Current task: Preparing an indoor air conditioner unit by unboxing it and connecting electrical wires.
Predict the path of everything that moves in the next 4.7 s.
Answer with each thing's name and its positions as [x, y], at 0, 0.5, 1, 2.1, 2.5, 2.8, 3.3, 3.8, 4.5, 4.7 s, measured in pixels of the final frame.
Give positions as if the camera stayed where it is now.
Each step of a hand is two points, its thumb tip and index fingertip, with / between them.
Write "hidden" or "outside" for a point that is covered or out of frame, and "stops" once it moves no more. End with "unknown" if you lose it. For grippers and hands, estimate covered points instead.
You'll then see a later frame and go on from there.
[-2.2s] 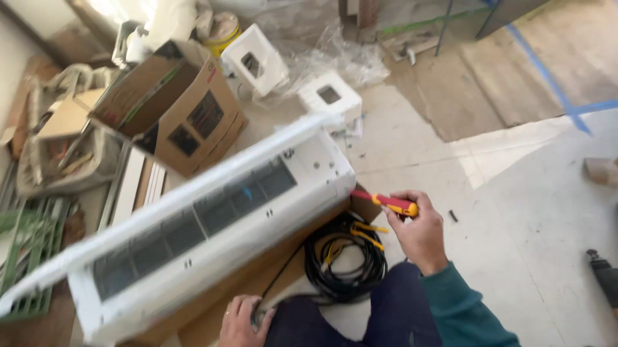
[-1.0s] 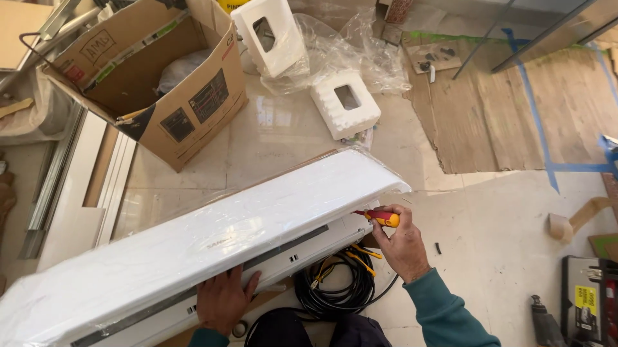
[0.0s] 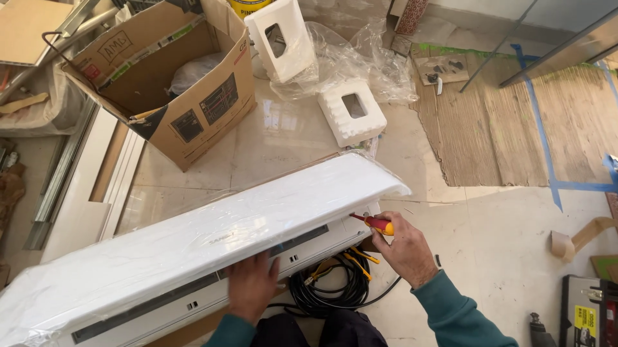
white air conditioner unit with hinged front panel: [208, 251] [212, 253] [212, 259] [211, 264] [218, 254] [224, 250] [224, 248] [218, 250] [204, 257] [205, 254]
left hand: [279, 260]/[266, 241] [356, 211]/[356, 209] [350, 214]/[346, 207] [345, 222]/[335, 211] [301, 225]/[314, 231] [289, 189]/[309, 202] [301, 202]/[316, 218] [317, 214]/[324, 225] [342, 214]/[346, 209] [349, 211]/[351, 211]
right hand: [373, 232]/[382, 217] [376, 231]/[385, 216] [371, 234]/[380, 219] [365, 234]/[379, 224] [377, 249]/[377, 226] [377, 233]/[376, 224] [379, 227]/[379, 211] [379, 235]/[378, 214] [384, 232]/[379, 210] [376, 235]/[377, 214]

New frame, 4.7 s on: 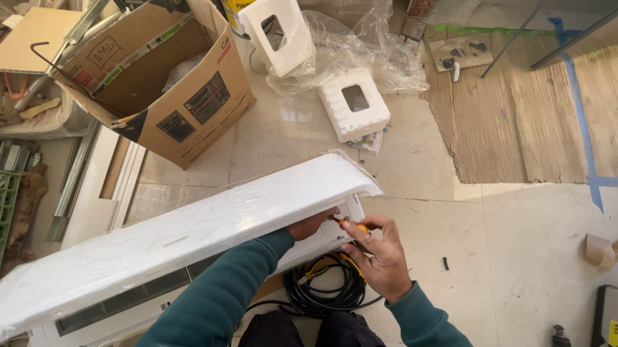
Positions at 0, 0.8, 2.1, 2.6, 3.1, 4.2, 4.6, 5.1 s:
red and yellow screwdriver: [351, 226] [349, 226] [366, 233] [338, 211] [317, 234] [309, 236] [348, 296] [406, 304]
white air conditioner unit with hinged front panel: [183, 253] [184, 251] [183, 255] [186, 243] [191, 248] [203, 247] [240, 240] [255, 238]
small white terminal cover: [333, 223] [333, 223] [333, 223] [333, 223] [333, 223] [362, 216] [379, 215] [407, 257]
left hand: [334, 212]/[338, 212] [338, 225]/[347, 213] [333, 216]/[333, 216] [302, 190]/[308, 190] [297, 194]/[293, 192] [335, 205]/[349, 199] [331, 214]/[352, 209] [341, 236]/[340, 213]
right hand: [346, 243]/[345, 221] [347, 239]/[349, 208] [362, 239]/[375, 227] [329, 212]/[330, 207] [314, 242]/[311, 236] [293, 273]/[296, 270] [320, 335]/[320, 330] [407, 274]/[402, 266]

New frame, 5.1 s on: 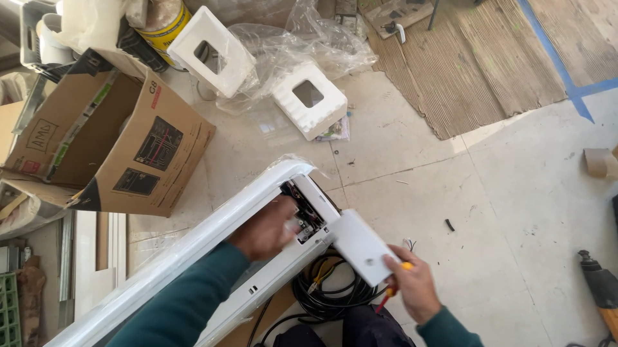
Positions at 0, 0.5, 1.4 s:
white air conditioner unit with hinged front panel: [212, 275] [218, 244] [218, 244]
small white terminal cover: [363, 247] [394, 242] [390, 242]
coiled black electrical cable: [333, 286] [333, 286] [319, 286]
left hand: [302, 244]/[298, 220] [282, 254]/[285, 253] [381, 297]/[370, 291]
right hand: [384, 257]/[383, 249] [403, 253]/[403, 253] [385, 288]/[385, 289]

